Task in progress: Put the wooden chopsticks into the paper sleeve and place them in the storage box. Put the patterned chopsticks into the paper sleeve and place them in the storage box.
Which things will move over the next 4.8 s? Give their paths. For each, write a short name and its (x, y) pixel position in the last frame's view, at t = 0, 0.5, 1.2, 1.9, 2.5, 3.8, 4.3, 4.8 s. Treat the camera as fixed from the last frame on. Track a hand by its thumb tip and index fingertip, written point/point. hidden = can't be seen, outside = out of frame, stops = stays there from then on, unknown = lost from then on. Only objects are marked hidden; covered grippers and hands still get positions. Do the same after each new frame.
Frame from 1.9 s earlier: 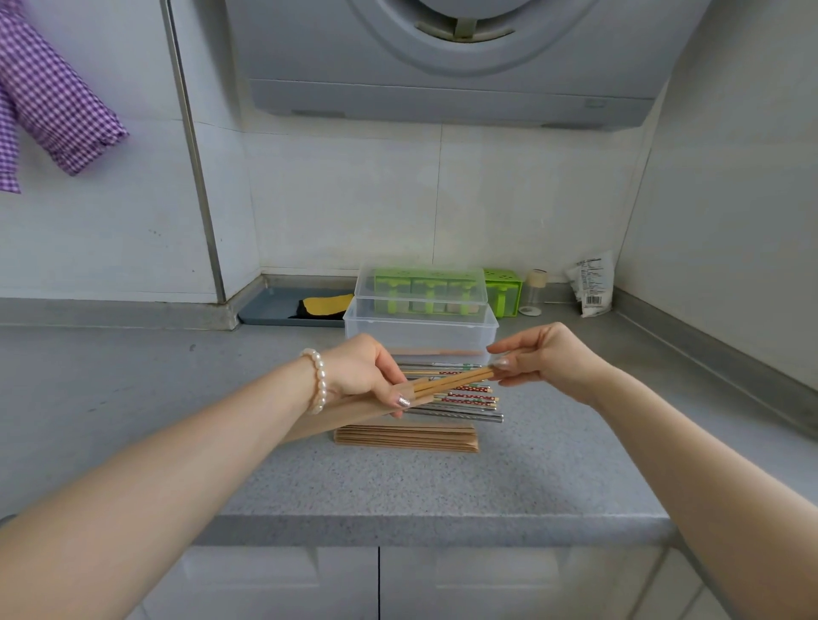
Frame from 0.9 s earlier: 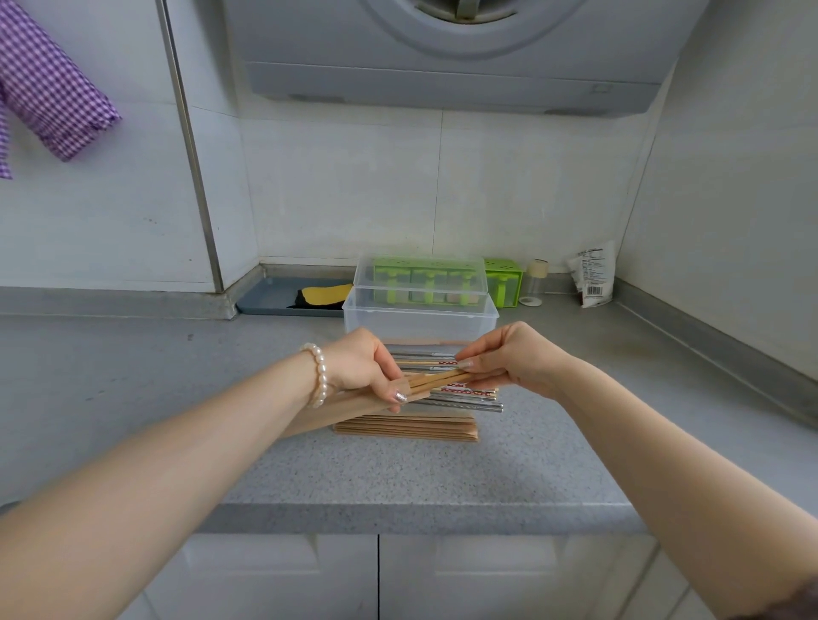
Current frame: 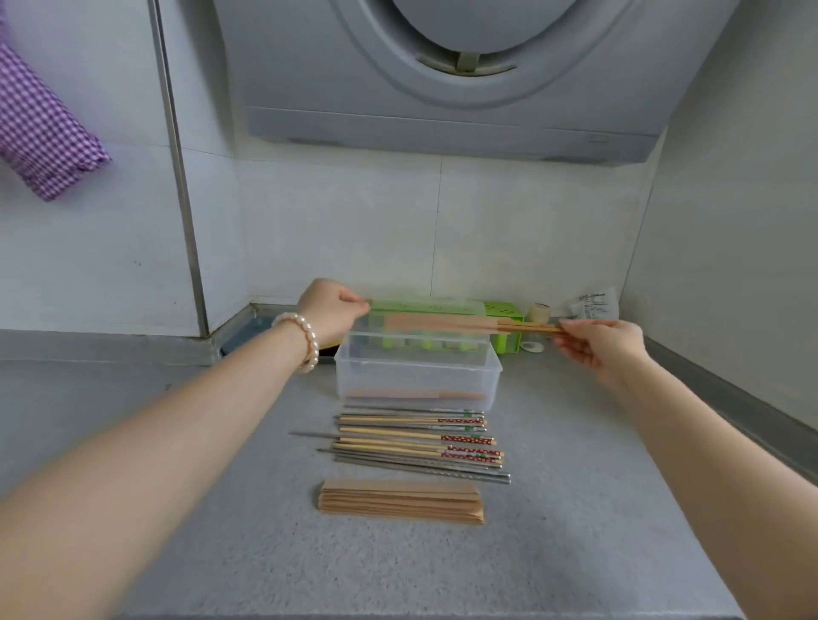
brown paper sleeve: (435, 323) (403, 354) (403, 373) (392, 391) stops
pair of plain wooden chopsticks: (514, 327) (451, 346) (453, 368) (458, 373) (458, 373) hidden hidden hidden
brown paper sleeve: (401, 488) (401, 488) (401, 488) (401, 488) (418, 481) (396, 471) (379, 478) (355, 483)
red-patterned wooden chopstick: (419, 450) (419, 450) (419, 450) (419, 450) (431, 454) (455, 351) (443, 376) (524, 362)
left hand: (375, 300)/(371, 308) (395, 360)/(397, 366) (397, 368)/(400, 367) (417, 481)/(416, 473) (417, 501)/(415, 463) (411, 472)/(434, 456) (434, 429)/(437, 437) (407, 438)/(417, 432)
right hand: (561, 330)/(563, 330) (479, 335)/(486, 339) (472, 328)/(473, 325) (477, 453)/(477, 452) (473, 457)/(477, 453) (451, 402)/(471, 375) (441, 399)/(454, 386) (623, 311)/(598, 330)

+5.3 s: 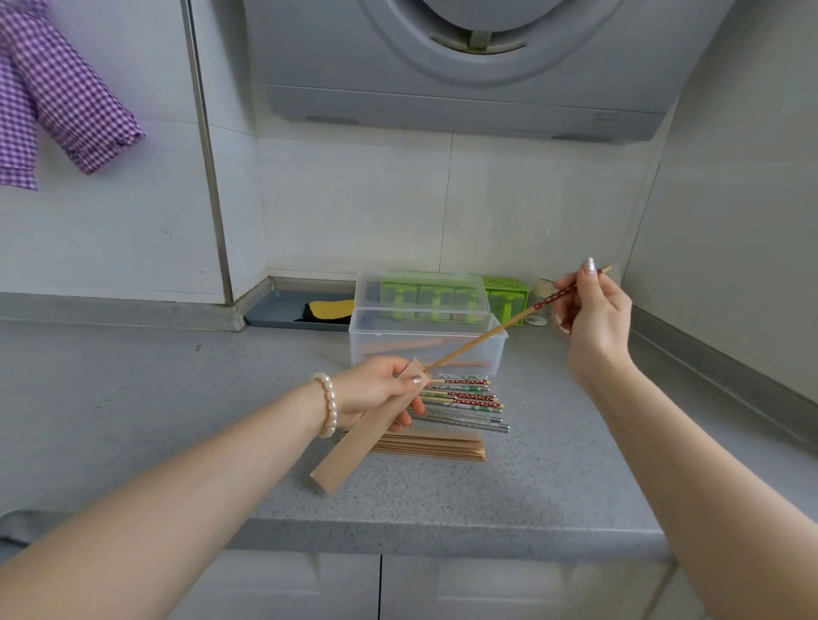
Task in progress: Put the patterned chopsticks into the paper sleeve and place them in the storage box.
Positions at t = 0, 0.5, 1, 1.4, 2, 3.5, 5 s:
brown paper sleeve: (371, 427) (372, 423) (369, 426) (379, 426) (382, 416) (359, 413) (357, 411)
red-patterned wooden chopstick: (514, 320) (514, 324) (508, 337) (476, 357) (446, 366) (435, 373) (430, 373)
red-patterned wooden chopstick: hidden hidden hidden hidden hidden (441, 399) (506, 346)
left hand: (420, 380)/(428, 384) (420, 379)/(434, 386) (424, 385)/(434, 393) (432, 378)/(440, 383) (439, 367)/(442, 371) (393, 408)/(397, 400) (388, 405)/(395, 397)
right hand: (589, 262)/(560, 288) (583, 265)/(560, 289) (564, 288)/(546, 304) (521, 314)/(521, 301) (455, 348)/(458, 348) (478, 403)/(481, 400) (571, 330)/(569, 330)

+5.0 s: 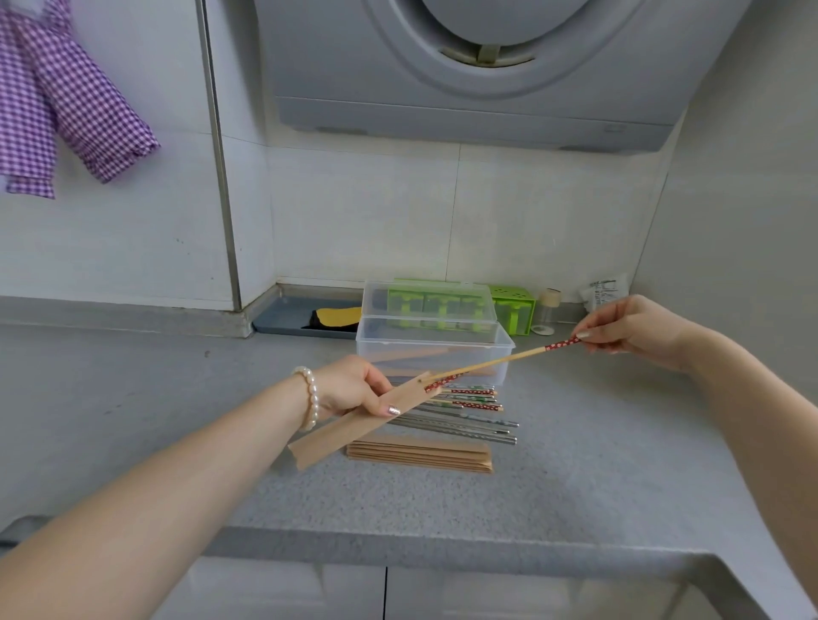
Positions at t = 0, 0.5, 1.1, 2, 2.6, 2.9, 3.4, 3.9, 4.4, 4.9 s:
brown paper sleeve: (364, 421) (372, 426) (388, 433) (381, 428) (402, 393) (450, 297) (421, 341) (430, 370) stops
red-patterned wooden chopstick: (437, 384) (444, 391) (461, 396) (460, 392) (469, 373) (519, 308) (473, 341) (467, 378) stops
red-patterned wooden chopstick: (514, 357) (508, 361) (474, 385) (460, 387) (469, 369) (519, 304) (473, 338) (467, 374) stops
brown paper sleeve: (422, 446) (422, 446) (422, 446) (422, 446) (422, 446) (422, 446) (422, 446) (422, 446) (432, 447) (430, 419)
left hand: (395, 415)/(402, 408) (401, 420)/(410, 411) (416, 421)/(423, 410) (412, 419)/(420, 408) (425, 397)/(430, 380) (403, 298)/(390, 286) (403, 366)/(398, 369) (429, 424)/(425, 419) (442, 456)/(437, 433) (433, 431)/(429, 415)
right hand: (579, 342)/(578, 342) (569, 340)/(566, 339) (507, 372)/(492, 358) (478, 362)/(471, 365) (493, 355)/(494, 356) (547, 301)/(553, 301) (487, 322)/(499, 333) (471, 394)/(475, 393) (479, 405)/(477, 401) (486, 391)/(485, 392)

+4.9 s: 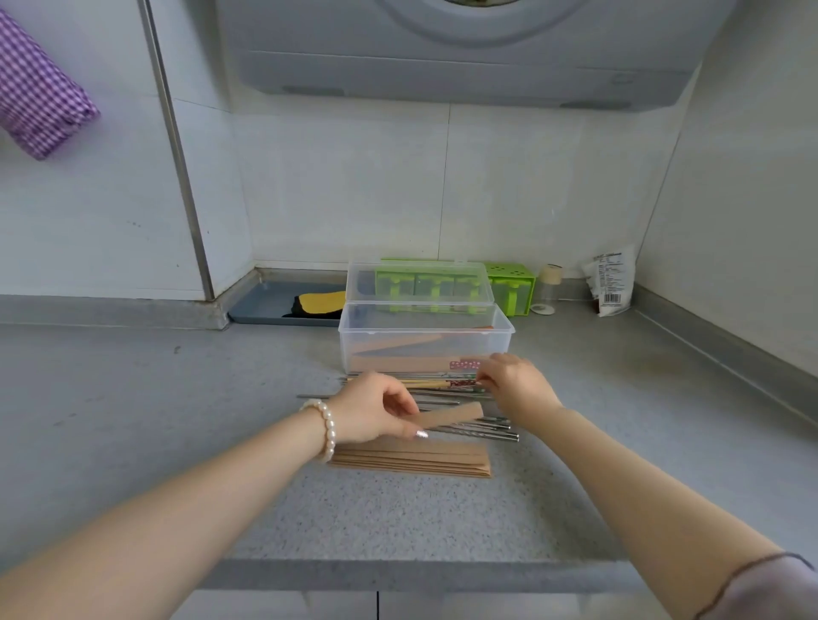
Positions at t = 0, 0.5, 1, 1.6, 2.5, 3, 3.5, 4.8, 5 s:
brown paper sleeve: (422, 419) (384, 394) (356, 415) (352, 435) (350, 443) (355, 451) (361, 441) (361, 458) (359, 456)
red-patterned wooden chopstick: (435, 384) (499, 300) (458, 342) (529, 333) (515, 333) (506, 344) (507, 339) (482, 387) (459, 401)
left hand: (425, 434)/(420, 414) (396, 370)/(405, 370) (396, 376)/(413, 351) (400, 380)/(417, 384) (399, 384)/(412, 381) (402, 381)/(410, 388) (394, 383)/(405, 384) (436, 391)/(445, 422) (436, 390)/(443, 419)
right hand: (484, 382)/(483, 383) (548, 346)/(530, 327) (552, 310)/(548, 314) (621, 257)/(610, 282) (602, 252)/(590, 277) (567, 261)/(563, 286) (578, 249)/(571, 274) (548, 299)/(524, 349) (504, 336)/(484, 375)

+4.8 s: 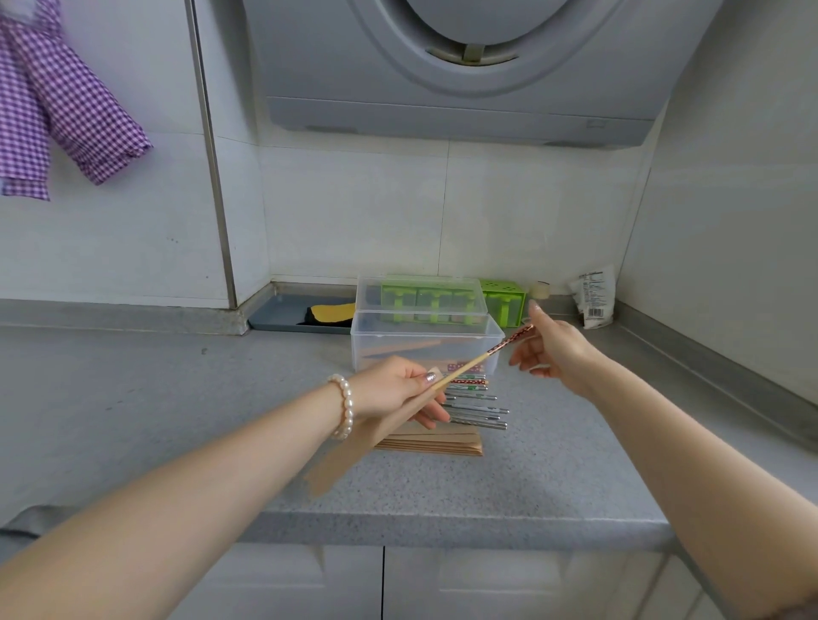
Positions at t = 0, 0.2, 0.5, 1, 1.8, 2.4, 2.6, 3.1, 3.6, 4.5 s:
brown paper sleeve: (373, 431) (371, 430) (369, 429) (386, 422) (356, 405) (360, 405) (356, 404) (354, 405) (365, 408) (366, 416)
red-patterned wooden chopstick: (472, 363) (454, 375) (443, 379) (455, 380) (424, 389) (426, 390) (423, 384) (426, 372) (443, 378) (436, 386)
red-patterned wooden chopstick: hidden hidden hidden hidden (425, 381) (429, 349) (448, 342) (492, 340) (466, 362) (435, 381)
left hand: (435, 376)/(443, 401) (436, 376)/(441, 400) (431, 375)/(438, 396) (421, 395)/(425, 403) (389, 406)/(395, 399) (393, 408)/(396, 400) (395, 403)/(398, 396) (392, 398)/(398, 393) (407, 401)/(415, 397) (413, 407)/(417, 400)
right hand: (528, 303)/(509, 345) (493, 334)/(476, 367) (461, 355)/(449, 380) (472, 357)/(457, 379) (465, 380)/(466, 379) (478, 362)/(478, 363) (515, 342)/(505, 339) (557, 318)/(551, 314) (511, 344)/(498, 326) (452, 377)/(440, 363)

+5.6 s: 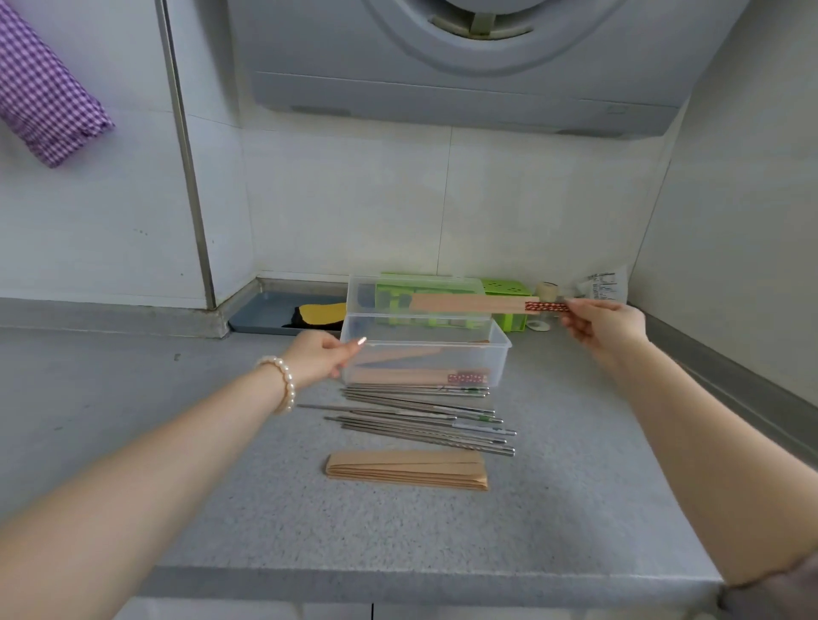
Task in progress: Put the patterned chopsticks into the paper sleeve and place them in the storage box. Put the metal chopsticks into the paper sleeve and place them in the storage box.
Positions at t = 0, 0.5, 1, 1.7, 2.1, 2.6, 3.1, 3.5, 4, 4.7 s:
brown paper sleeve: (470, 304) (408, 349) (417, 386) stops
red-patterned wooden chopstick: (541, 309) (467, 336) (461, 376) stops
red-patterned wooden chopstick: (541, 304) (467, 333) (461, 372) stops
brown paper sleeve: (406, 459) (406, 459) (407, 464) (413, 455) (409, 443) (420, 408) (412, 406) (373, 426) (341, 432) (340, 445)
metal chopstick: (428, 442) (428, 442) (428, 442) (428, 442) (444, 434) (513, 344) (511, 313) (477, 320) (501, 369) (495, 382)
left hand: (366, 343)/(355, 364) (401, 450)/(398, 444) (406, 467)/(403, 451) (403, 478)/(401, 446) (402, 438)/(397, 437) (399, 406)/(397, 409) (427, 436)/(413, 402) (415, 415)/(416, 393) (389, 390)/(405, 379) (399, 389)/(409, 400)
right hand: (565, 305)/(568, 306) (483, 316)/(485, 329) (463, 396)/(466, 393) (491, 444)/(490, 440) (509, 429)/(504, 438) (503, 394)/(498, 395) (464, 402)/(477, 387) (476, 360)/(495, 403) (561, 369)/(552, 370) (550, 367)/(543, 362)

